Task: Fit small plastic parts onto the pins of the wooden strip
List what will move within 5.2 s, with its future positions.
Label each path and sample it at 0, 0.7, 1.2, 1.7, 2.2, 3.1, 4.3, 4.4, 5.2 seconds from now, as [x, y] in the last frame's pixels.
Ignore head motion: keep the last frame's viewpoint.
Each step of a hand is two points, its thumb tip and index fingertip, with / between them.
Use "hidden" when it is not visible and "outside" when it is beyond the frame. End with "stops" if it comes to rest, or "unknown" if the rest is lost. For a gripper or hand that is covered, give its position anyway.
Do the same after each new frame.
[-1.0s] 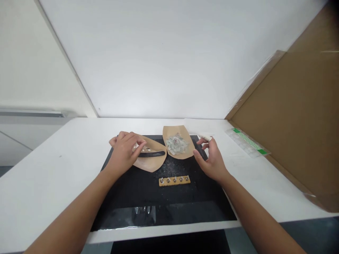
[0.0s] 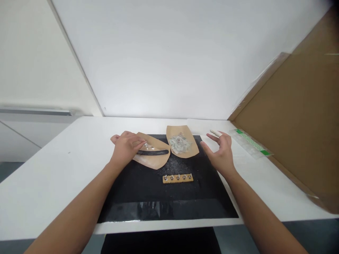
right hand: [202, 143]/[212, 133] [193, 160]/[191, 151] [191, 180]/[184, 155] [189, 188]/[182, 152] [189, 186]/[182, 152] [183, 186]/[174, 161] [178, 181]/[177, 172] [178, 181]/[177, 172] [180, 183]/[176, 170]

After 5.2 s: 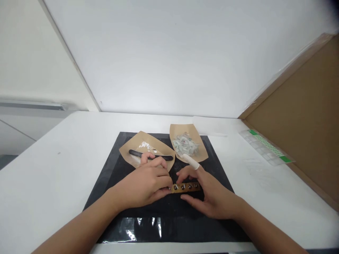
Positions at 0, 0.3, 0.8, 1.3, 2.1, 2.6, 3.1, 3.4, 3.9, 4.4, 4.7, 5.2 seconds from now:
left hand: [172, 189]/[172, 190] [173, 188]/[171, 192] [175, 189]/[171, 191] [172, 186]/[171, 189] [172, 190]/[171, 189] [167, 172]/[168, 175] [157, 163]/[171, 149] [156, 162]/[166, 149] [152, 158]/[160, 147] stops
right hand: [186, 198]/[182, 181] [188, 198]/[180, 182] [189, 190]/[184, 180] [196, 181]/[194, 177] [208, 175]/[207, 173] [260, 154]/[251, 141] [199, 148]/[202, 142] [187, 156]/[185, 140] [192, 143]/[195, 140] [194, 144]/[194, 139] [194, 141]/[199, 142] [195, 141]/[193, 134]

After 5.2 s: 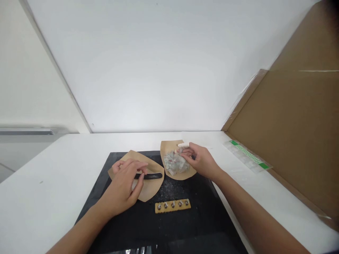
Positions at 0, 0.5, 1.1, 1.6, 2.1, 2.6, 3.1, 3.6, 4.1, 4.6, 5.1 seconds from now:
left hand: [141, 176]/[148, 165] [143, 177]/[150, 168] [139, 170]/[149, 156] [138, 167]/[132, 144] [139, 167]/[135, 148] [139, 168]/[137, 150] [140, 169]/[141, 155] [143, 171]/[145, 158] [142, 170]/[143, 158] [142, 171]/[145, 161] [142, 172]/[144, 161]
right hand: [181, 155]/[179, 149] [199, 139]/[199, 148] [207, 141]/[208, 139] [206, 144]/[205, 136] [182, 161]/[178, 151] [181, 166]/[182, 161] [181, 157]/[182, 154] [178, 156]/[183, 155] [183, 154]/[186, 154] [183, 155]/[185, 156] [184, 152]/[183, 145]

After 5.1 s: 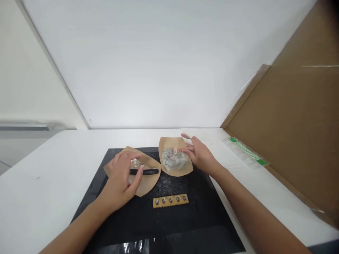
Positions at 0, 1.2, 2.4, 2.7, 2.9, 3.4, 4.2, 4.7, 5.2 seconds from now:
paper tray full of clear plastic parts: [175, 157] [175, 157] [180, 162] [181, 159] [182, 154] [183, 148] [181, 148] stops
right hand: [183, 149]/[181, 141] [188, 144]/[187, 141] [187, 149]/[193, 147] [189, 145]/[194, 144] [191, 139]/[196, 138] [193, 138]/[197, 136] [192, 149]/[198, 147] [190, 159]/[193, 156] [189, 151]/[193, 153]

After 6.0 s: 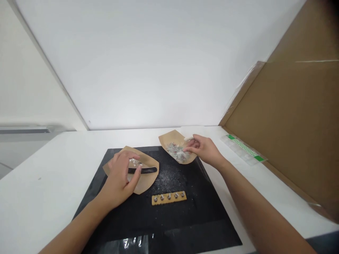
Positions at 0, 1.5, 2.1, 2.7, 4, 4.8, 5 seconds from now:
small clear plastic part: hidden hidden [179, 150] [155, 171] [155, 176] stops
left hand: [139, 166]/[140, 159] [140, 167]/[141, 160] [140, 168]/[142, 161] [150, 175]/[154, 167] [152, 181]/[154, 177] stops
right hand: [184, 149]/[193, 147] [184, 148]/[188, 148] [183, 153]/[183, 151] [159, 172]/[160, 172] [154, 180]/[159, 174] [155, 185]/[151, 169] [154, 185]/[152, 171]

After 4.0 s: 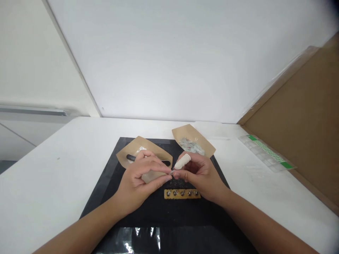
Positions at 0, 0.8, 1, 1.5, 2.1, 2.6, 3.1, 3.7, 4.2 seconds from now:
left hand: [170, 177]/[172, 173] [167, 175]/[172, 173] [167, 176]/[172, 173] [168, 175]/[176, 171] [168, 176]/[176, 175] [168, 176]/[178, 173] [168, 177]/[177, 175] [167, 175]/[175, 172] [166, 171]/[171, 166]
right hand: [173, 176]/[177, 170] [174, 181]/[169, 164] [173, 181]/[170, 166] [173, 185]/[172, 169] [175, 181]/[173, 168] [175, 186]/[173, 168] [175, 184]/[173, 172] [178, 179]/[174, 165] [195, 145]/[197, 138]

